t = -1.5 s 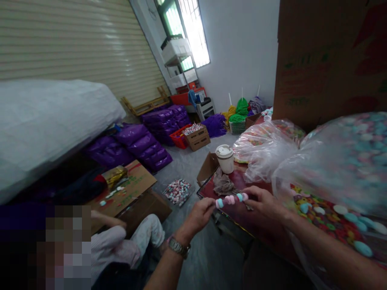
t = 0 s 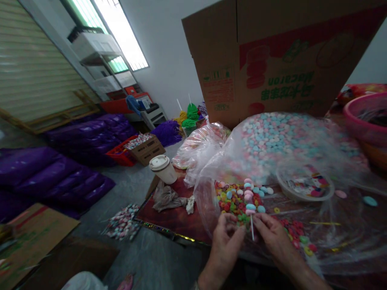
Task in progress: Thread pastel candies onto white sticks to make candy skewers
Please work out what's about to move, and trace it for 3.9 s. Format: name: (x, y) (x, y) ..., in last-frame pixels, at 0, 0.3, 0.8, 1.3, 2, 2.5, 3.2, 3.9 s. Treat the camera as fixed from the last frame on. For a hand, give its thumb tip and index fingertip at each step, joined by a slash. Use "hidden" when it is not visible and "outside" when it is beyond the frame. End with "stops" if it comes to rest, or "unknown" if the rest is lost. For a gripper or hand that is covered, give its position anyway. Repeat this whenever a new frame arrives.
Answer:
pastel candy skewer on a white stick: (249, 198) (247, 202) (251, 202) (241, 205) (238, 201) (235, 208) (297, 210) (313, 210)
left hand: (247, 226)/(240, 221) (251, 220)/(254, 222) (248, 221)/(251, 230) (257, 224)/(262, 233) (252, 218)/(259, 226) (242, 214)/(231, 192) (243, 204)/(240, 202) (255, 216)/(253, 225)
right hand: (249, 216)/(250, 230) (250, 221)/(250, 230) (253, 221)/(258, 236) (247, 236)/(247, 252) (245, 246)/(248, 265) (251, 246)/(254, 268) (328, 245)/(328, 258) (300, 175)/(304, 173)

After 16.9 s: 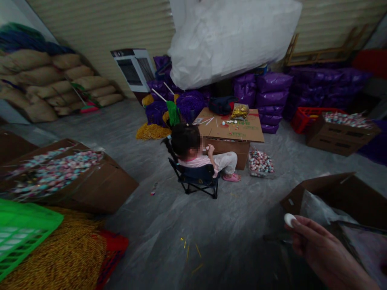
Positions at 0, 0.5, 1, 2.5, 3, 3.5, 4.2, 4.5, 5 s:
round white candy: (290, 220) (294, 223) (312, 226) hidden hidden (219, 160) (210, 158) (205, 157) hidden
right hand: (289, 221)/(289, 221) (294, 222)/(294, 221) (311, 223)/(314, 223) (338, 255)/(331, 238) (340, 256)/(332, 237) (340, 255)/(332, 237) (338, 255)/(332, 237) (338, 256)/(332, 238) (341, 256)/(334, 240)

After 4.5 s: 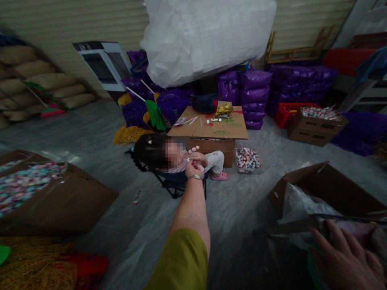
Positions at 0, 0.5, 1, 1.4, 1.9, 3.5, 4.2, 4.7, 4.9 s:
left hand: (189, 158)/(190, 158) (200, 163)/(201, 164) (276, 251)/(274, 253) unknown
right hand: (317, 250)/(312, 232) (320, 251)/(313, 233) outside unknown

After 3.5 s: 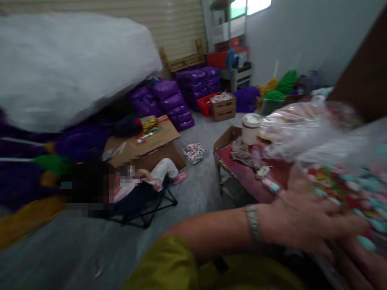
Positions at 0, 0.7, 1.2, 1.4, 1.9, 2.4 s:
pastel candy skewer on a white stick: (273, 187) (291, 178) (333, 196) (323, 214) (321, 228) (320, 235)
clear candy wrapper with pink print: hidden (287, 168) (336, 206) (329, 219) (328, 224) (329, 230)
left hand: (340, 255)/(377, 241) (336, 196)/(343, 221) (356, 231)/(342, 216) (340, 222)/(340, 202) (361, 234)/(357, 240) (361, 219)/(345, 236)
right hand: (314, 231)/(305, 227) (327, 226)/(325, 248) (364, 248)/(371, 273) outside (378, 234)/(357, 223) (378, 235)/(369, 227)

